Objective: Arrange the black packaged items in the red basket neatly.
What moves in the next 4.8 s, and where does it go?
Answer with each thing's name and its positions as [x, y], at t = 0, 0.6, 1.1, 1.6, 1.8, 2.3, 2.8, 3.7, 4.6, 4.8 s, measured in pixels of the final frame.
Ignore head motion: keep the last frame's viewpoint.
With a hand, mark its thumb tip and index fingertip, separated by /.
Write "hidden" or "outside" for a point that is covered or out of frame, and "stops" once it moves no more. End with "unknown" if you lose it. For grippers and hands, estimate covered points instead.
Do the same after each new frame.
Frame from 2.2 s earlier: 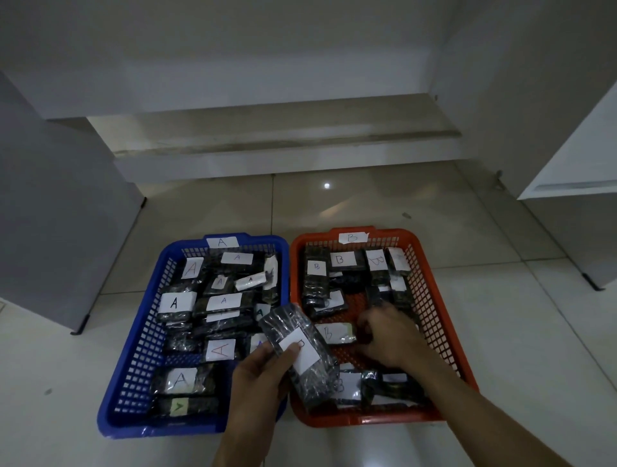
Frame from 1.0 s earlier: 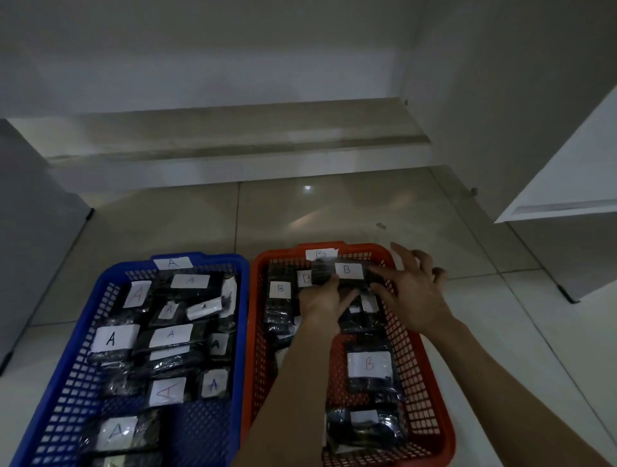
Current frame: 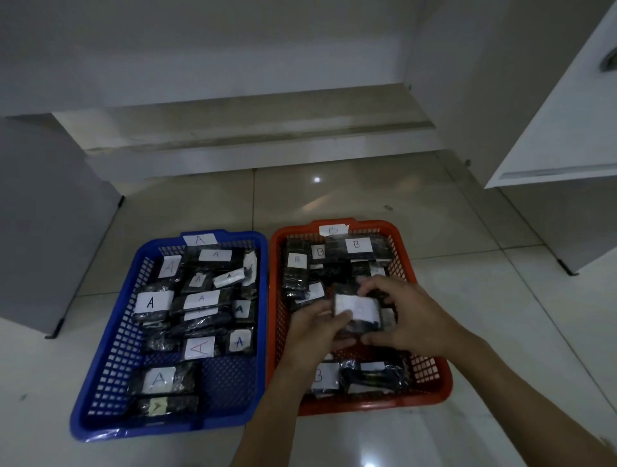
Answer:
black package with red B label: [357, 310] [300, 308] [292, 304] [289, 303] [288, 303] [288, 303] [300, 309] [383, 318] stops
small black package with white label: [388, 318] [375, 329] [346, 308] [351, 318] [355, 302] [339, 296] stops
left hand: [351, 313]/[348, 301] [292, 317]/[294, 309] [283, 314]/[288, 307] [282, 314]/[287, 306] [282, 314]/[286, 306] [280, 314]/[286, 306] [291, 320]/[297, 311] [367, 312]/[368, 315] [353, 319]/[356, 329] [351, 327]/[352, 338]
right hand: [363, 345]/[360, 300] [383, 335]/[374, 328] [352, 310]/[357, 305] [358, 320]/[360, 320] [364, 299]/[365, 298] [343, 299]/[351, 296] [376, 286]/[377, 282] [404, 334]/[415, 310] [389, 344]/[389, 326] [388, 364]/[377, 347]

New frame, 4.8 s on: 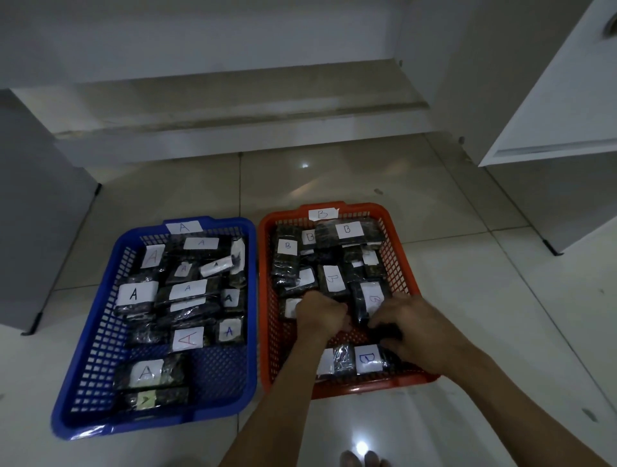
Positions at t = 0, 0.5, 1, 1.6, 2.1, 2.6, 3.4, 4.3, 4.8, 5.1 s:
black package with blue B label: [369, 359] [363, 365] [386, 304] [387, 265] [373, 280] stops
medium black package labeled B: [325, 362] [325, 362] [325, 362] [325, 362] [339, 355] [342, 305] [331, 264] [331, 275] stops
small white packet: hidden hidden hidden [311, 357] [311, 357] [311, 357] [311, 357] [311, 357] [301, 373] [300, 365]
left hand: [342, 311]/[344, 321] [330, 360]/[338, 339] [375, 313]/[374, 306] [377, 278]/[376, 283] [323, 355]/[322, 325] [330, 325]/[333, 290] [309, 282]/[304, 236] [287, 287]/[286, 222] [278, 296]/[279, 234] [289, 316]/[288, 261]
right hand: [380, 346]/[368, 329] [376, 366]/[364, 343] [387, 285]/[391, 258] [386, 294]/[380, 252] [354, 366]/[337, 333] [353, 324]/[343, 291] [346, 284]/[341, 263] [310, 338]/[315, 329] [304, 386]/[312, 348] [296, 374]/[308, 361]

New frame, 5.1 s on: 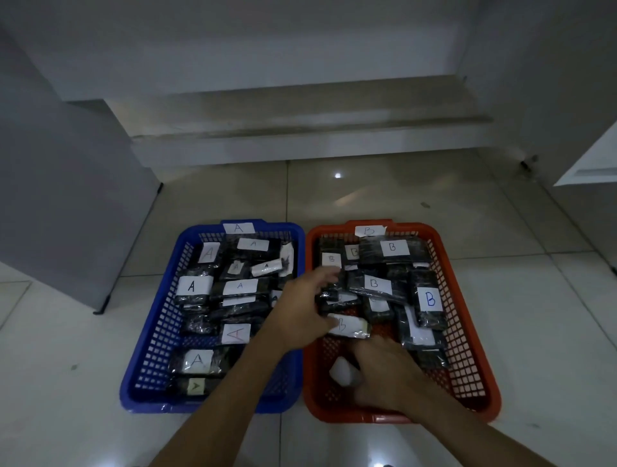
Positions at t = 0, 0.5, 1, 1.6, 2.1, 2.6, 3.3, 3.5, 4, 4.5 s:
small white packet: [344, 372] [401, 337] [397, 343] [356, 337] [351, 320] [355, 319] [354, 329] stops
small pale shiny packet labeled B: [348, 326] [357, 328] [350, 338] [333, 332] [329, 327] [329, 322] [334, 342] [335, 348] stops
left hand: [339, 322]/[340, 267] [348, 336]/[358, 313] [358, 351]/[350, 334] [345, 347]/[332, 312] [336, 349]/[328, 322] [348, 348]/[361, 307] [368, 318]/[374, 284] [381, 302]/[381, 274] [382, 298]/[368, 279] [382, 297]/[367, 279]
right hand: [342, 379]/[352, 368] [403, 339]/[409, 335] [400, 347]/[398, 325] [361, 345]/[364, 342] [361, 329]/[360, 339] [381, 324]/[372, 321] [398, 304]/[394, 272] [412, 322]/[407, 278] [415, 323]/[409, 278] [421, 369]/[399, 281]

